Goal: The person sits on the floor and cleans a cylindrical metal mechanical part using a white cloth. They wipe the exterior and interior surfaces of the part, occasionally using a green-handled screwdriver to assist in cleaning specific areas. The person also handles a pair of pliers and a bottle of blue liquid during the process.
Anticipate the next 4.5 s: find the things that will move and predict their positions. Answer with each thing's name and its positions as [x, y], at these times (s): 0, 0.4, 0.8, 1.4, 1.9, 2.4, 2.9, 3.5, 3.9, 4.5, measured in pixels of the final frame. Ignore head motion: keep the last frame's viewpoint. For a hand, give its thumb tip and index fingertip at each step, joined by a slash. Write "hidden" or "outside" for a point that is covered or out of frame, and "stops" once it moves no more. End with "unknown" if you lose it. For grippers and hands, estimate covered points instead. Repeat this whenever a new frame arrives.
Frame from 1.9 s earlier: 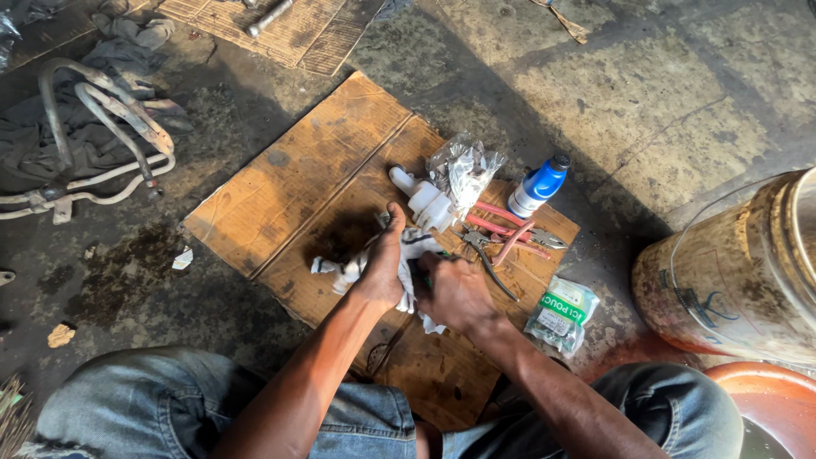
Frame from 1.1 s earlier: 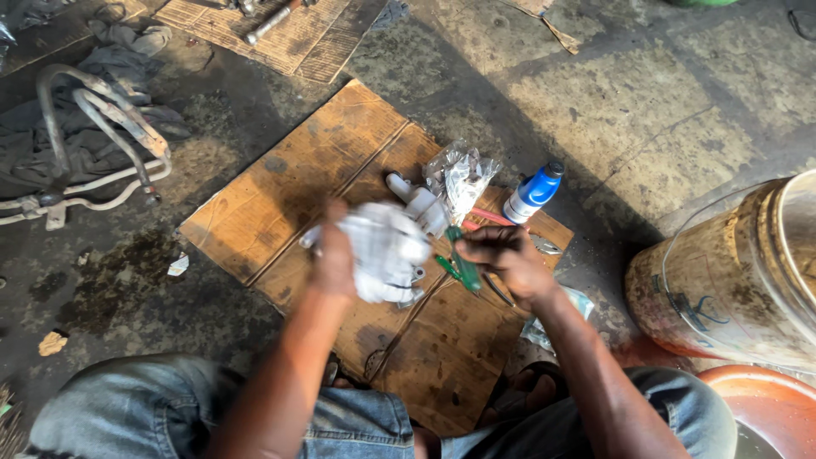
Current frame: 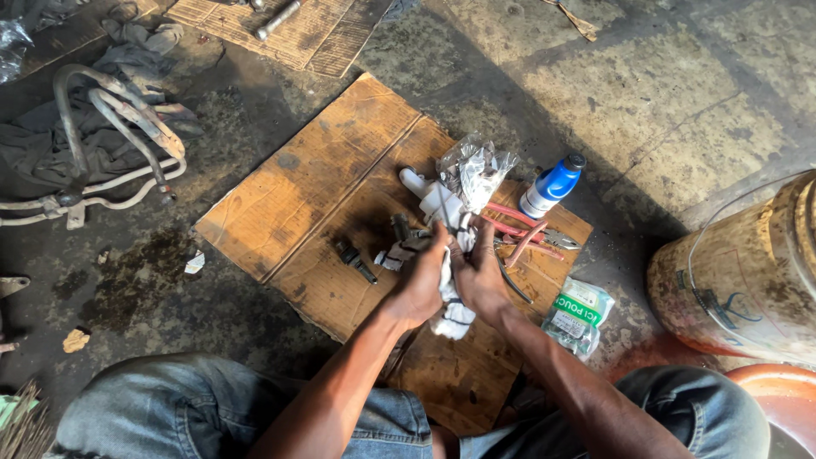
white cloth with dark stripes: [446, 274] [422, 258] [448, 258] [409, 249] [436, 243] [415, 239] [384, 233] [394, 231] [393, 232] [422, 248]
green-handled screwdriver: hidden hidden hidden [412, 286] [432, 262] [471, 238] [469, 276] stops
side cutters with faded pink handles: [510, 252] [510, 252] [510, 252] [510, 252] [510, 252] [510, 252] [510, 252] [510, 252] [534, 255] [561, 248]
left hand: [427, 224]/[467, 248] [431, 252]/[451, 267] [444, 241]/[468, 268] [379, 234]/[385, 250] [414, 223]/[432, 226] [375, 194]/[391, 205] [310, 201]/[303, 234] [359, 241]/[381, 221] [372, 208]/[394, 210] [429, 224]/[441, 235]
right hand: [452, 245]/[467, 221] [441, 247]/[436, 236] [459, 235]/[469, 206] [403, 290]/[415, 244] [447, 249]/[448, 231] [471, 252]/[466, 224] [484, 270]/[489, 259] [526, 256]/[538, 236] [484, 273]/[496, 248] [503, 245]/[495, 235]

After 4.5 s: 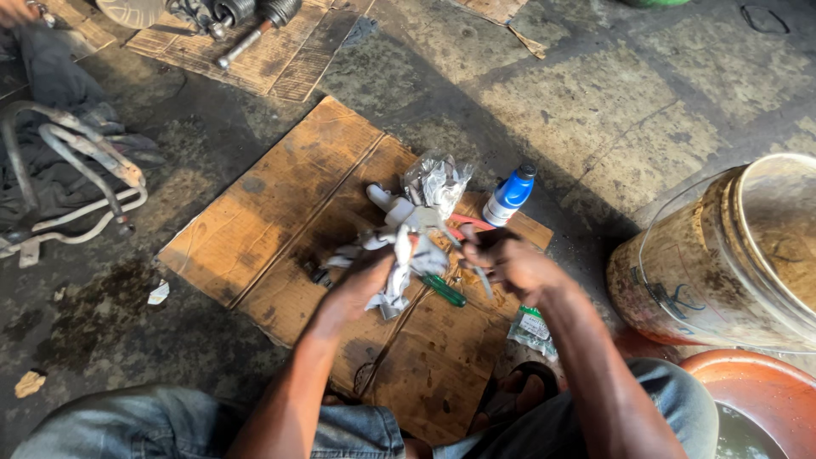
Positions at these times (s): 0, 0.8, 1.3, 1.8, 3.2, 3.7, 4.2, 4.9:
white cloth with dark stripes: [395, 261] [375, 260] [404, 270] [405, 266] [411, 289] [394, 297] [402, 290] [419, 301]
side cutters with faded pink handles: [462, 245] [369, 217] [416, 246] [417, 239] [450, 206] [414, 232] [387, 241] [405, 243]
left hand: [399, 237]/[413, 247] [348, 220]/[370, 224] [399, 242]/[428, 255] [409, 237]/[396, 244] [440, 278]/[446, 293] [399, 262]/[401, 257] [358, 217]/[377, 248] [390, 241]/[398, 263]
right hand: [471, 252]/[464, 244] [438, 252]/[430, 253] [438, 250]/[427, 248] [443, 243]/[439, 235] [478, 219]/[474, 224] [451, 225]/[436, 224] [429, 249]/[391, 262] [416, 264]/[424, 254]

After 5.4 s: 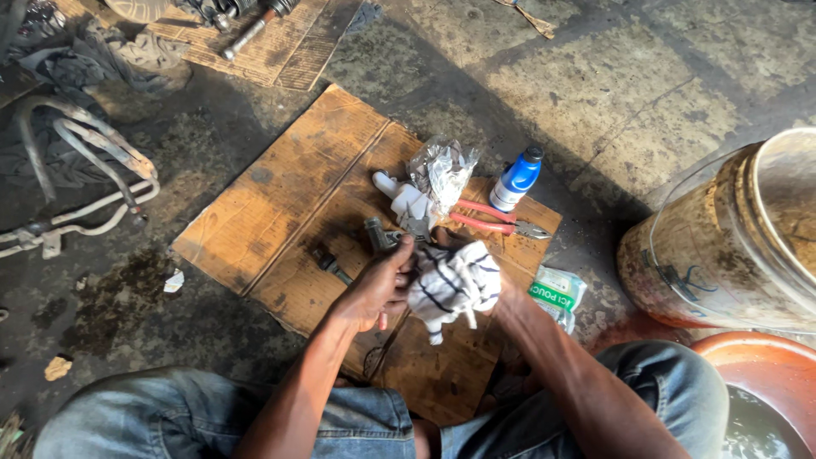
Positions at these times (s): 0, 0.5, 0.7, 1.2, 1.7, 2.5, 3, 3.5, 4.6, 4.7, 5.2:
white cloth with dark stripes: [453, 283] [432, 286] [440, 266] [421, 291] [427, 297] [418, 287] [450, 252] [423, 239] [418, 251] [467, 241] [436, 251]
side cutters with faded pink handles: [413, 245] [420, 249] [409, 235] [384, 235] [382, 237] [378, 239] [366, 233] [424, 296] [384, 260] [405, 266] [384, 265]
left hand: [401, 238]/[423, 274] [408, 243]/[424, 265] [383, 226]/[396, 262] [369, 231]/[396, 248] [367, 218]/[396, 245] [360, 223]/[401, 229] [366, 224]/[386, 236] [425, 319]/[443, 279] [383, 309]/[393, 282] [389, 307]/[397, 282] [386, 301]/[401, 278]
right hand: [444, 256]/[437, 237] [440, 243]/[430, 241] [461, 212]/[443, 220] [404, 238]/[401, 219] [421, 240]/[417, 217] [429, 244]/[417, 226] [471, 203]/[456, 200] [437, 231]/[438, 216] [430, 234]/[433, 231] [461, 223]/[469, 221] [448, 228]/[444, 228]

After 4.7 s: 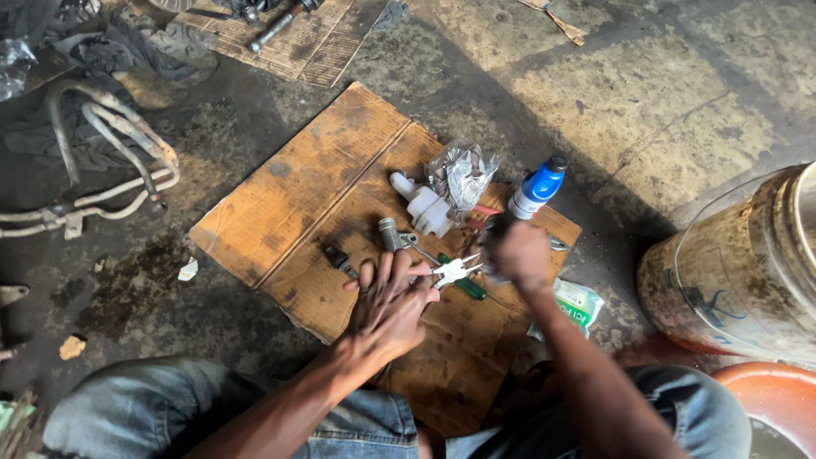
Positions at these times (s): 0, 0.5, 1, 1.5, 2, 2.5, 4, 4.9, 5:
white cloth with dark stripes: [493, 249] [462, 257] [536, 256] [527, 248] [510, 233] [502, 234] [449, 284] stops
side cutters with faded pink handles: [431, 273] [409, 270] [328, 201] [326, 196] [318, 208] stops
combination pliers with red handles: [518, 231] [518, 231] [518, 231] [523, 235] [487, 270] [447, 251] [439, 232] [410, 225] [414, 230]
left hand: [412, 312]/[421, 287] [409, 306]/[425, 283] [346, 224]/[331, 203] [348, 217]/[341, 199] [434, 221]/[405, 227] [427, 244]/[417, 249] [429, 236]/[427, 253] [409, 226]/[419, 252] [418, 230]/[425, 262]
right hand: [489, 229]/[497, 228] [475, 234]/[471, 234] [533, 233]/[532, 221] [533, 252]/[527, 228] [525, 251]/[485, 233] [521, 229]/[524, 200] [450, 221]/[442, 251] [446, 265]/[429, 241] [450, 249]/[447, 239]

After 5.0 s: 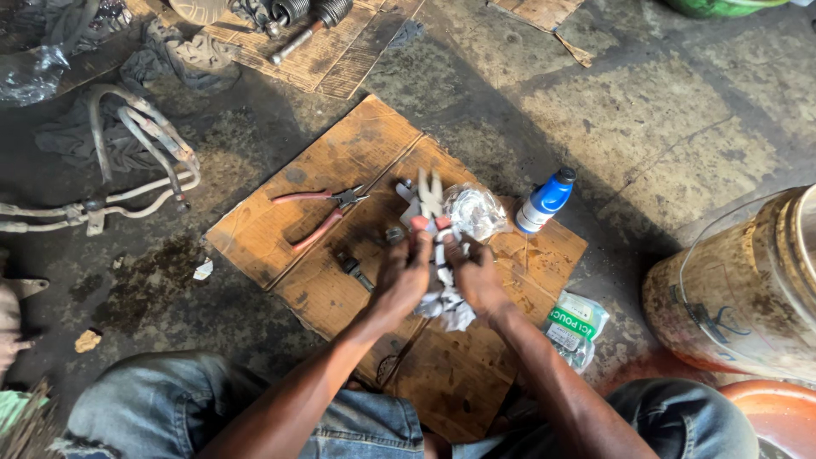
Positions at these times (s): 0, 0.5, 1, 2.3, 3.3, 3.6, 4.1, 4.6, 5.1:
white cloth with dark stripes: [446, 287] [442, 282] [489, 283] [443, 270] [454, 287] [437, 272] [507, 280] [467, 267] [437, 305]
combination pliers with red handles: [430, 223] [428, 221] [421, 200] [431, 254] [434, 243] [427, 240] [458, 228] [433, 240] [403, 231]
left hand: [424, 234]/[430, 265] [421, 222]/[410, 226] [403, 212]/[413, 240] [401, 232]/[452, 256] [403, 228]/[466, 233] [399, 235]/[442, 243] [461, 313]/[435, 330] [426, 244]/[433, 274] [391, 228]/[410, 234]
right hand: [454, 255]/[451, 245] [447, 251]/[433, 258] [479, 260]/[478, 256] [437, 267]/[457, 242] [453, 248]/[455, 240] [430, 265]/[444, 243] [501, 231]/[491, 258] [454, 247]/[461, 244] [419, 285]/[420, 272]

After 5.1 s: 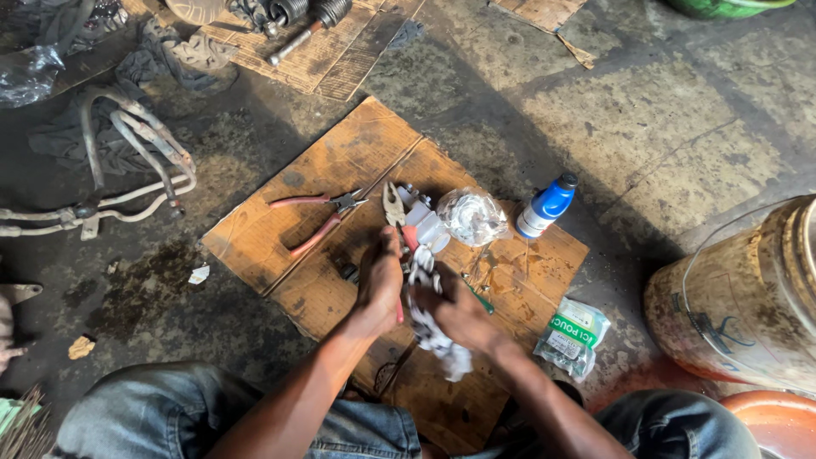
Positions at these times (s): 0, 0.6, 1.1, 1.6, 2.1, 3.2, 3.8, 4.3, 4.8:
white cloth with dark stripes: [433, 312] [470, 243] [500, 242] [454, 272] [502, 255] [501, 246] [534, 245] [547, 251] [549, 257]
green-handled screwdriver: [474, 295] [474, 295] [474, 295] [474, 295] [474, 295] [474, 295] [474, 295] [486, 294] [500, 269]
combination pliers with red handles: [399, 236] [446, 291] [470, 305] [419, 264] [460, 281] [345, 208] [299, 211] stops
left hand: [388, 233]/[406, 238] [449, 314]/[449, 270] [457, 347]/[484, 307] [421, 315]/[423, 275] [438, 321]/[443, 295] [341, 241]/[341, 213] [357, 235]/[365, 215] [444, 304]/[456, 291] [431, 266]/[445, 255]
right hand: [415, 292]/[417, 278] [460, 267]/[484, 210] [492, 223]/[491, 230] [479, 263]/[467, 248] [508, 227]/[521, 217] [494, 229]/[510, 205] [530, 244]/[535, 229] [527, 246]/[540, 223] [524, 256]/[534, 235]

